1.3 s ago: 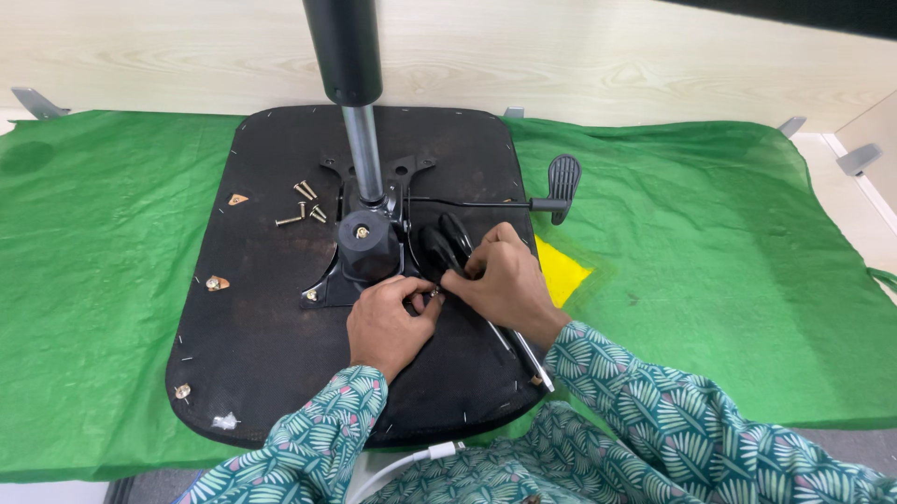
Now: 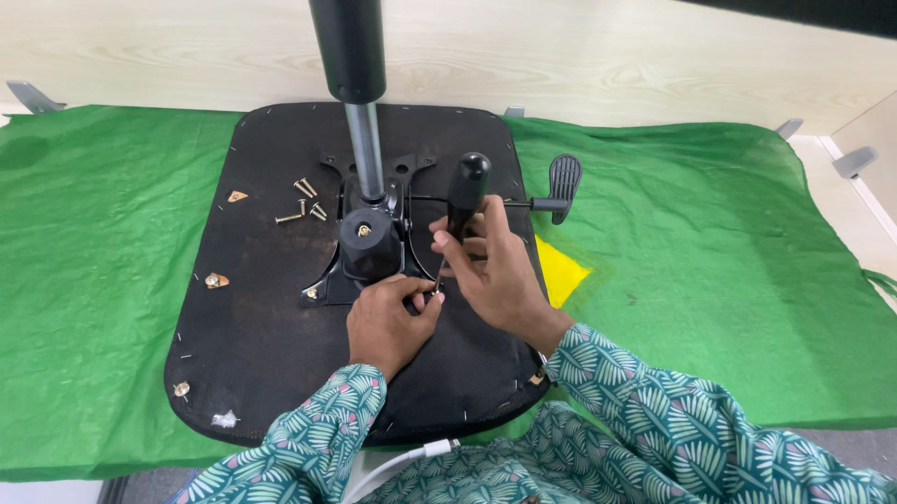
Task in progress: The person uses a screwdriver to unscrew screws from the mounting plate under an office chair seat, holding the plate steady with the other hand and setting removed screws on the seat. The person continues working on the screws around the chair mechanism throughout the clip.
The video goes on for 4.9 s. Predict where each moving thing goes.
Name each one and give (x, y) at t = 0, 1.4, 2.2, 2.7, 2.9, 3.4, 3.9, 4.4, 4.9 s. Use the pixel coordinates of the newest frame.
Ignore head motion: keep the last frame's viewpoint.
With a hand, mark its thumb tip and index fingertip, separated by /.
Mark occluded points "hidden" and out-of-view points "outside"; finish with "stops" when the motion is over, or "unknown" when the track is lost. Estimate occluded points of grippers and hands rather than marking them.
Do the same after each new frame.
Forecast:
black-handled screwdriver: (458, 217) (440, 264) (441, 271) (469, 207) (469, 204) (461, 226) (460, 225) (466, 226) (447, 269)
right hand: (442, 238)/(461, 214) (437, 277)/(447, 281) (436, 288)/(450, 293) (456, 213)/(462, 221) (446, 212)/(458, 215) (440, 237)/(447, 228) (437, 241)/(444, 230) (428, 235)/(453, 235) (438, 277)/(454, 280)

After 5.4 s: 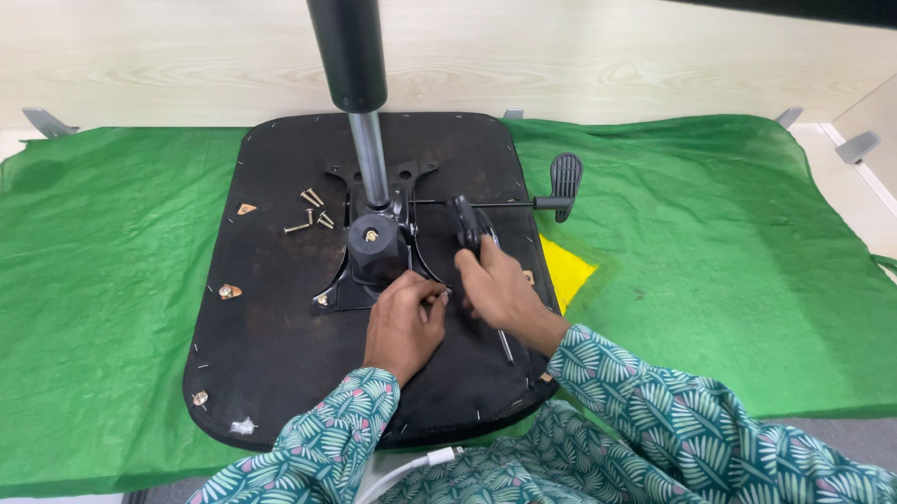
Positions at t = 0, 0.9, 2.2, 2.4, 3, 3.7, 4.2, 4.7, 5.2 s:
black-handled screwdriver: (474, 249) (475, 219) (448, 222) (449, 218) (485, 215) (477, 237) (376, 252) (337, 239) (318, 232)
left hand: (443, 298)/(443, 292) (447, 295)/(440, 288) (449, 295)/(440, 289) (448, 296)/(439, 291) (461, 314)/(445, 287) (444, 300)/(439, 292) (363, 307)/(355, 301) (325, 304)/(318, 289) (323, 295)/(324, 286)
right hand: (466, 256)/(471, 267) (452, 238)/(458, 214) (430, 248)/(436, 236) (426, 246)/(440, 237) (467, 227)/(463, 227) (452, 257)/(447, 246) (349, 277)/(348, 264) (306, 255)/(313, 246) (289, 252)/(302, 243)

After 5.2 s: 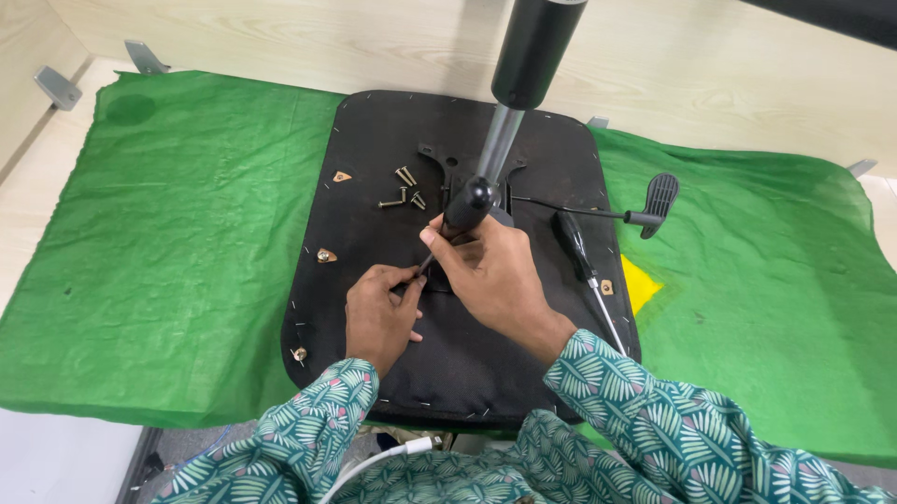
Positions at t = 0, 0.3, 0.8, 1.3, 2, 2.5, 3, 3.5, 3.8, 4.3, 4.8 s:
black-handled screwdriver: (454, 224) (444, 214) (439, 224) (439, 198) (434, 191) (434, 293) (443, 306) (447, 318) (467, 326) stops
left hand: (422, 282)/(420, 273) (423, 282)/(420, 275) (423, 281)/(417, 279) (421, 279)/(416, 277) (423, 279)/(417, 277) (378, 241)/(413, 271) (358, 241)/(386, 252) (406, 276)/(403, 267) (410, 284)/(406, 262) (417, 287)/(421, 267) (419, 290)/(424, 275)
right hand: (428, 239)/(434, 231) (415, 239)/(430, 233) (405, 247)/(428, 241) (415, 229)/(414, 210) (400, 213)/(413, 215) (445, 322)/(455, 303) (445, 327)/(457, 307) (438, 333)/(446, 305) (478, 308)/(480, 309) (584, 260)/(597, 243) (580, 266)/(594, 248)

